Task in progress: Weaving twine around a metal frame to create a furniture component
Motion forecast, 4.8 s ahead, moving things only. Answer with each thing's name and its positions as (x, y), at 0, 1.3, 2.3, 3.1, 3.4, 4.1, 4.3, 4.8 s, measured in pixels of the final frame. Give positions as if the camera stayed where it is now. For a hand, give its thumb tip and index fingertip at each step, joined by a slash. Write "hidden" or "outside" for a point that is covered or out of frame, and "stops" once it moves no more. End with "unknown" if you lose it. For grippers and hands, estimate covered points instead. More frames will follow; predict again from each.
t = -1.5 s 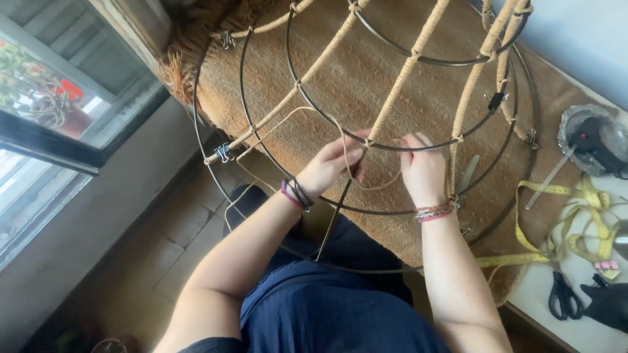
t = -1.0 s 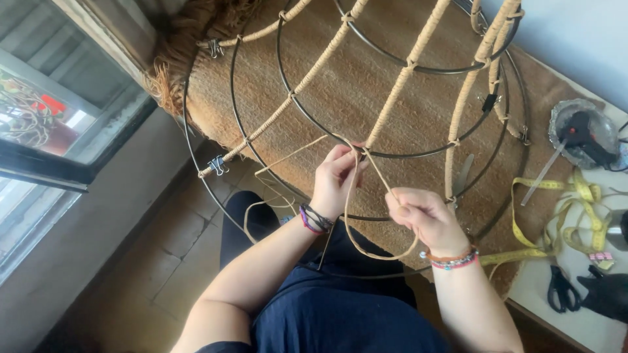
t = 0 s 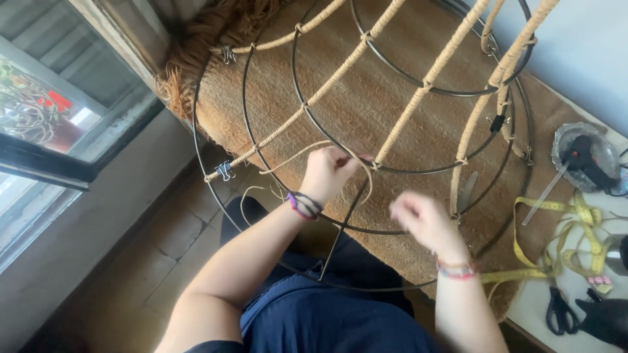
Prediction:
tan twine strand: (343, 149) (339, 145) (328, 255) (356, 241) (338, 145) (323, 256) stops
left hand: (365, 162)/(360, 165) (305, 131)/(317, 133) (260, 177)/(252, 175) (379, 168)/(407, 152) (372, 166)/(362, 184) (295, 177)/(305, 160) (361, 177)/(375, 157) (340, 174)/(325, 183)
right hand: (394, 208)/(394, 216) (382, 186)/(370, 176) (389, 197)/(377, 180) (384, 198)/(375, 178) (388, 202)/(380, 186) (392, 190)/(386, 178) stops

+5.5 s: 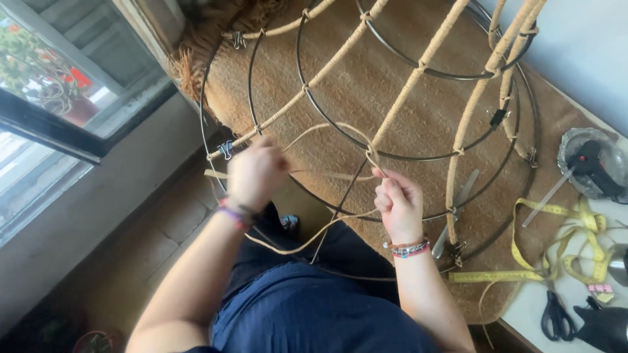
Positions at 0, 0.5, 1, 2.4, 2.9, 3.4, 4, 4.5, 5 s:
tan twine strand: (319, 232) (318, 235) (316, 235) (366, 232) (367, 243) (357, 239) (323, 184) (348, 238) (329, 225)
left hand: (281, 165)/(279, 166) (347, 162)/(365, 146) (330, 152)/(314, 161) (364, 150)/(376, 147) (372, 145)/(368, 152) (364, 202)/(362, 200) (249, 137)/(229, 155) (341, 192)/(342, 186) (334, 146)/(338, 147)
right hand: (385, 177)/(376, 166) (387, 178)/(379, 164) (386, 175)/(375, 164) (370, 131)/(373, 141) (355, 155)/(355, 155) (388, 162)/(363, 158) (380, 167)/(364, 157) stops

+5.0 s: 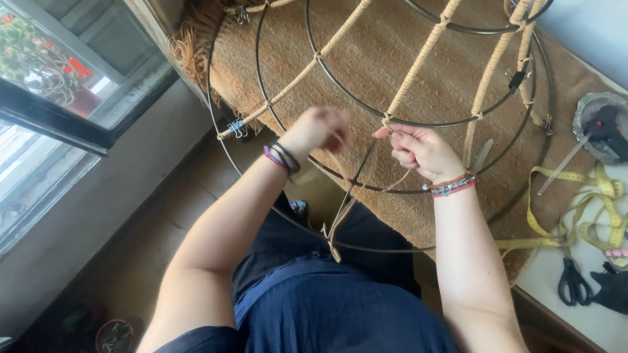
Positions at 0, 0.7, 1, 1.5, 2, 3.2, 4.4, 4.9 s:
tan twine strand: (345, 201) (375, 238) (372, 238) (379, 225) (368, 231) (351, 141) (361, 161) (351, 128)
left hand: (347, 120)/(351, 121) (319, 126)/(317, 127) (365, 123)/(388, 112) (381, 148)/(382, 150) (208, 101)/(198, 130) (367, 204)/(350, 203) (367, 122)/(361, 122) (340, 186)/(327, 188)
right hand: (394, 135)/(379, 131) (394, 136)/(379, 136) (396, 116)/(397, 119) (394, 146)/(382, 141) (386, 137)/(372, 140) (389, 144)/(375, 136) (389, 136)/(398, 125) (384, 138)/(374, 133)

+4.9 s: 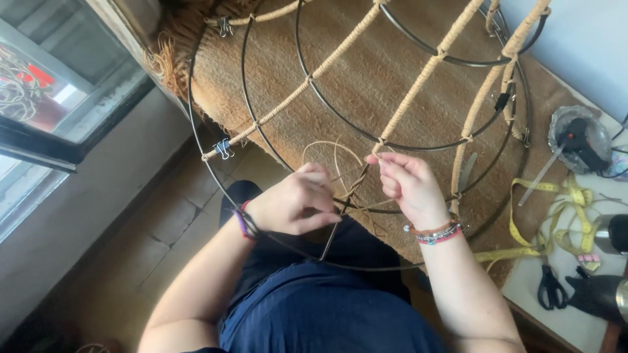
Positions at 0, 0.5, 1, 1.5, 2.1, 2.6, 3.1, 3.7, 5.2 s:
tan twine strand: (348, 157) (360, 196) (377, 193) (368, 180) (417, 165) (413, 161) (369, 200) (381, 189) (362, 189)
black binder clip: (501, 101) (501, 101) (501, 101) (501, 101) (505, 101) (506, 106) (392, 160) (374, 153) (380, 163)
left hand: (341, 221)/(326, 222) (341, 204)/(336, 166) (373, 174)/(377, 147) (379, 162)/(369, 157) (379, 162)/(365, 159) (381, 158)/(367, 157) (376, 173)/(370, 147) (386, 173)/(380, 131) (342, 270)/(349, 267)
right hand: (380, 163)/(369, 158) (378, 158)/(368, 160) (399, 158)/(393, 155) (374, 153)/(369, 142) (479, 93)/(500, 117) (515, 107)/(507, 124) (390, 172)/(389, 161) (376, 159)/(372, 154) (421, 217)/(406, 208)

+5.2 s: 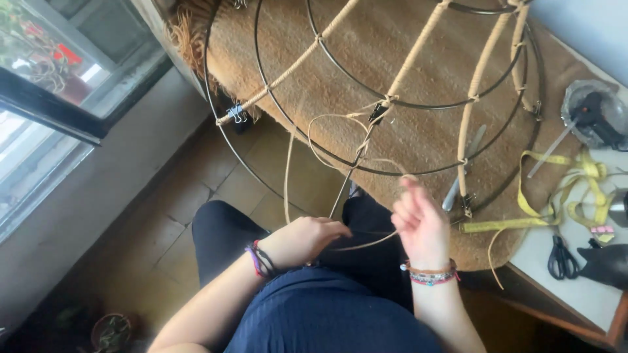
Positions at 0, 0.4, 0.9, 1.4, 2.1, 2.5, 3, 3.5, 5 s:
tan twine strand: (363, 162) (383, 169) (365, 166) (353, 187) (360, 175) (373, 168) (372, 164) (369, 152) (365, 158)
left hand: (340, 235)/(348, 236) (332, 202)/(337, 190) (291, 159)/(295, 147) (359, 168)/(352, 166) (358, 197)/(352, 193) (338, 157)/(323, 162) (231, 137)/(217, 155) (347, 154)/(344, 154) (241, 115)/(230, 135)
right hand: (417, 190)/(403, 181) (416, 191)/(406, 181) (404, 175)/(400, 169) (378, 176)/(373, 170) (362, 190)/(359, 185) (399, 174)/(388, 185) (411, 169)/(406, 168) (377, 170)/(388, 150) (421, 166)/(408, 168)

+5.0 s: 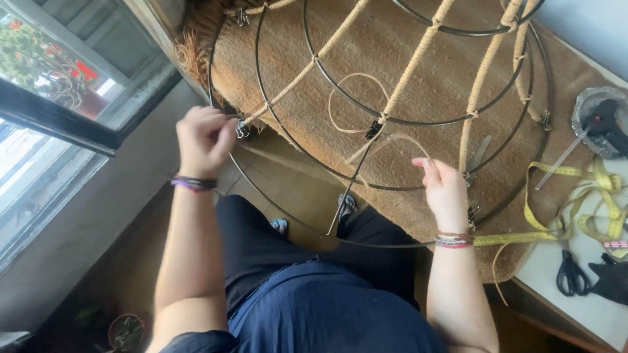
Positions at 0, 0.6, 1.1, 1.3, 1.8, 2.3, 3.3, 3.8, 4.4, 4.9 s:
tan twine strand: (368, 157) (376, 175) (367, 235) (385, 195) (318, 194) (379, 180) (364, 244) (320, 253) (361, 135) (365, 131)
black binder clip: (374, 130) (374, 130) (374, 130) (374, 130) (374, 130) (374, 130) (374, 130) (374, 130) (375, 129) (487, 114)
left hand: (235, 122)/(226, 144) (371, 193)/(365, 191) (375, 197)/(360, 195) (308, 154)/(291, 168) (214, 151)/(205, 135) (388, 204)/(377, 200) (263, 129)/(261, 130) (168, 127)/(154, 104) (363, 132)/(363, 140) (360, 133)/(359, 142)
right hand: (429, 160)/(416, 162) (388, 170)/(383, 150) (429, 176)/(409, 174) (451, 171)/(445, 165) (419, 150)/(417, 149) (357, 210)/(344, 213) (410, 180)/(404, 184) (381, 199)/(375, 195) (383, 136)/(379, 129) (494, 117)/(486, 128)

